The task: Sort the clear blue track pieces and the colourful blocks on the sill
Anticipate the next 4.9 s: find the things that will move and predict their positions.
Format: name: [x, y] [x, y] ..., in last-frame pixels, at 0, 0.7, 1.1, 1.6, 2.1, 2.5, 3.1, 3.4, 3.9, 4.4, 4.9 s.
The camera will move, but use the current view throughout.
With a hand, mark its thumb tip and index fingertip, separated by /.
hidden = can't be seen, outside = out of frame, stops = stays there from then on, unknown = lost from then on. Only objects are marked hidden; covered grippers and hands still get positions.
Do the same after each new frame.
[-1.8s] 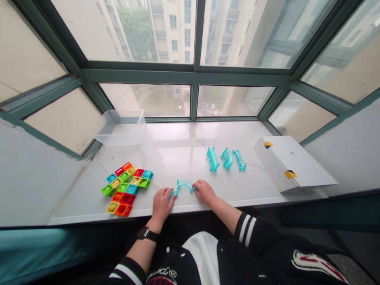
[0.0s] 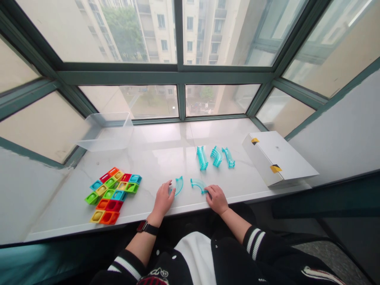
clear blue curved track piece: [198, 185] [197, 184] [198, 185] [198, 185] [214, 176] [226, 152] [219, 151] stops
left hand: [174, 189]/[172, 181] [176, 197]/[174, 190] [177, 198]/[175, 191] [176, 197]/[176, 190] [173, 194]/[173, 189] [173, 194]/[173, 190] [173, 194]/[174, 190] stops
right hand: [209, 194]/[204, 190] [209, 193]/[203, 189] [208, 193]/[203, 191] [208, 194]/[204, 192] [225, 185]/[222, 184] [231, 162]/[229, 162] [223, 159]/[221, 159] [222, 159]/[220, 159] [222, 160]/[220, 160] [222, 160]/[220, 160] [224, 165]/[226, 156]

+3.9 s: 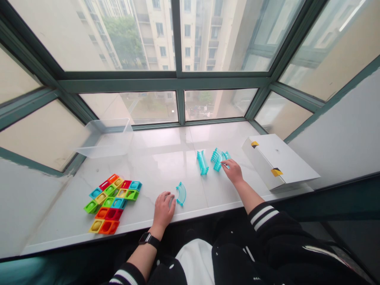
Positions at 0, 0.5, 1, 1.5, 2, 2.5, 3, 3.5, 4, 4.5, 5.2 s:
clear blue curved track piece: [182, 194] [182, 194] [182, 194] [186, 196] [192, 193] [192, 191] [195, 190] [219, 167] [226, 154] [221, 155] [220, 156]
left hand: [174, 200]/[175, 196] [174, 200]/[175, 197] [174, 200]/[176, 199] [179, 207]/[184, 202] [188, 206]/[191, 201] [191, 201]/[191, 201] [193, 199]/[193, 199] [216, 188]/[217, 179] [175, 191]/[177, 186] stops
right hand: [223, 164]/[221, 164] [222, 164]/[220, 164] [224, 169]/[227, 161] [195, 209]/[190, 201] [200, 204]/[196, 203] [200, 204]/[197, 204] [201, 204]/[198, 201] [227, 183]/[223, 181] [232, 163]/[229, 162] [225, 162]/[223, 162] [224, 163]/[221, 162]

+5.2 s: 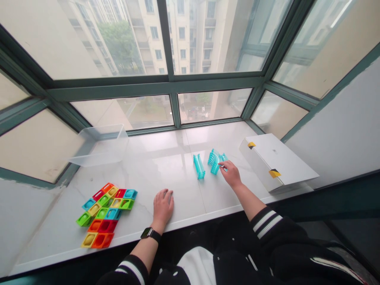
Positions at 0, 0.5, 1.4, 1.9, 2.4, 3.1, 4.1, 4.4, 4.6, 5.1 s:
cluster of colourful blocks: [106, 213] [106, 213] [106, 213] [106, 213] [107, 210] [110, 209] [162, 205] [163, 207] [162, 208] [159, 211]
green block: [126, 204] [126, 204] [126, 204] [126, 204] [127, 205] [131, 201] [182, 209] [185, 211] stops
blue block: [131, 195] [131, 195] [131, 195] [131, 195] [131, 195] [132, 193] [185, 204] [187, 207] [189, 208] [189, 211]
yellow block: [116, 203] [116, 203] [116, 203] [116, 203] [117, 204] [121, 201] [175, 203] [178, 205] [179, 205] [180, 208]
left hand: [171, 197]/[172, 192] [171, 197]/[172, 192] [171, 197]/[172, 192] [172, 198]/[173, 192] [112, 208]/[108, 202] [113, 205]/[109, 202] [168, 202]/[165, 195] [170, 203]/[168, 197] [170, 201]/[168, 198] [170, 199]/[166, 199]
right hand: [221, 167]/[218, 165] [221, 166]/[218, 165] [223, 171]/[224, 163] [218, 196]/[216, 195] [219, 197]/[217, 195] [219, 197]/[217, 195] [200, 205]/[195, 200] [194, 208]/[189, 203] [195, 209]/[191, 204] [196, 209]/[193, 204]

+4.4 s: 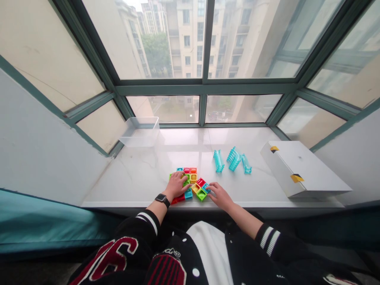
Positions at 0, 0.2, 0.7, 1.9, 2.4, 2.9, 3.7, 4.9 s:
green block: [202, 195] [203, 195] [204, 197] [204, 192] [212, 190] [224, 190] [213, 182] [225, 181]
blue block: [207, 188] [208, 188] [208, 190] [202, 179] stops
left hand: [190, 185]/[188, 180] [190, 183]/[188, 181] [190, 182]/[187, 181] [200, 189]/[207, 184] [194, 187]/[201, 181] [191, 187]/[200, 181] [215, 183]/[211, 180] [196, 189]/[195, 183]
right hand: [209, 194]/[206, 189] [211, 195]/[207, 190] [212, 195]/[209, 190] [208, 196]/[207, 193] [216, 195]/[214, 188] [223, 196]/[222, 184] [211, 188]/[214, 184] [223, 185]/[225, 176]

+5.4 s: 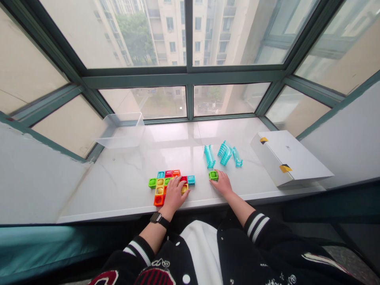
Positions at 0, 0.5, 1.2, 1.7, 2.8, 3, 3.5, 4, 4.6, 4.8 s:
blue block: [191, 180] [191, 180] [190, 180] [196, 177] [201, 187] [207, 186] [230, 183] [233, 175] [229, 173] [229, 174]
left hand: [188, 189]/[187, 182] [188, 189]/[186, 182] [188, 189]/[188, 183] [188, 189]/[188, 183] [202, 193]/[196, 178] [198, 190]/[196, 177] [184, 187]/[183, 180] stops
right hand: [212, 180]/[214, 170] [211, 180]/[215, 169] [193, 184]/[189, 175] [198, 179]/[198, 172] [200, 194]/[199, 177] [205, 193]/[204, 177] [227, 189]/[230, 178] [229, 179]/[234, 171] [226, 177]/[231, 169] [226, 177]/[231, 169]

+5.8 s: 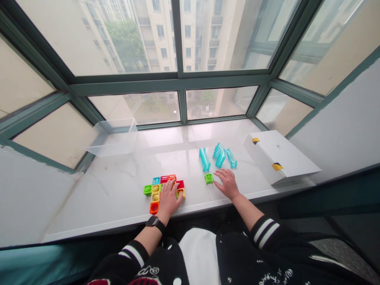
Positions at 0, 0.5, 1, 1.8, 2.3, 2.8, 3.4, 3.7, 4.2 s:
yellow block: [180, 193] [180, 193] [182, 195] [202, 189] [199, 192] [197, 190] [210, 191] stops
left hand: [180, 192]/[180, 184] [181, 192]/[179, 184] [177, 190]/[180, 186] [178, 188]/[180, 185] [197, 196]/[193, 186] [197, 198]/[194, 191] [204, 198]/[203, 195] [210, 203]/[207, 195] [213, 206]/[209, 195]
right hand: [215, 181]/[214, 174] [211, 179]/[208, 176] [186, 199]/[183, 194] [205, 189]/[207, 187] [203, 191]/[203, 189] [199, 194]/[197, 185] [215, 196]/[213, 186] [220, 195]/[217, 186] [219, 196]/[214, 187]

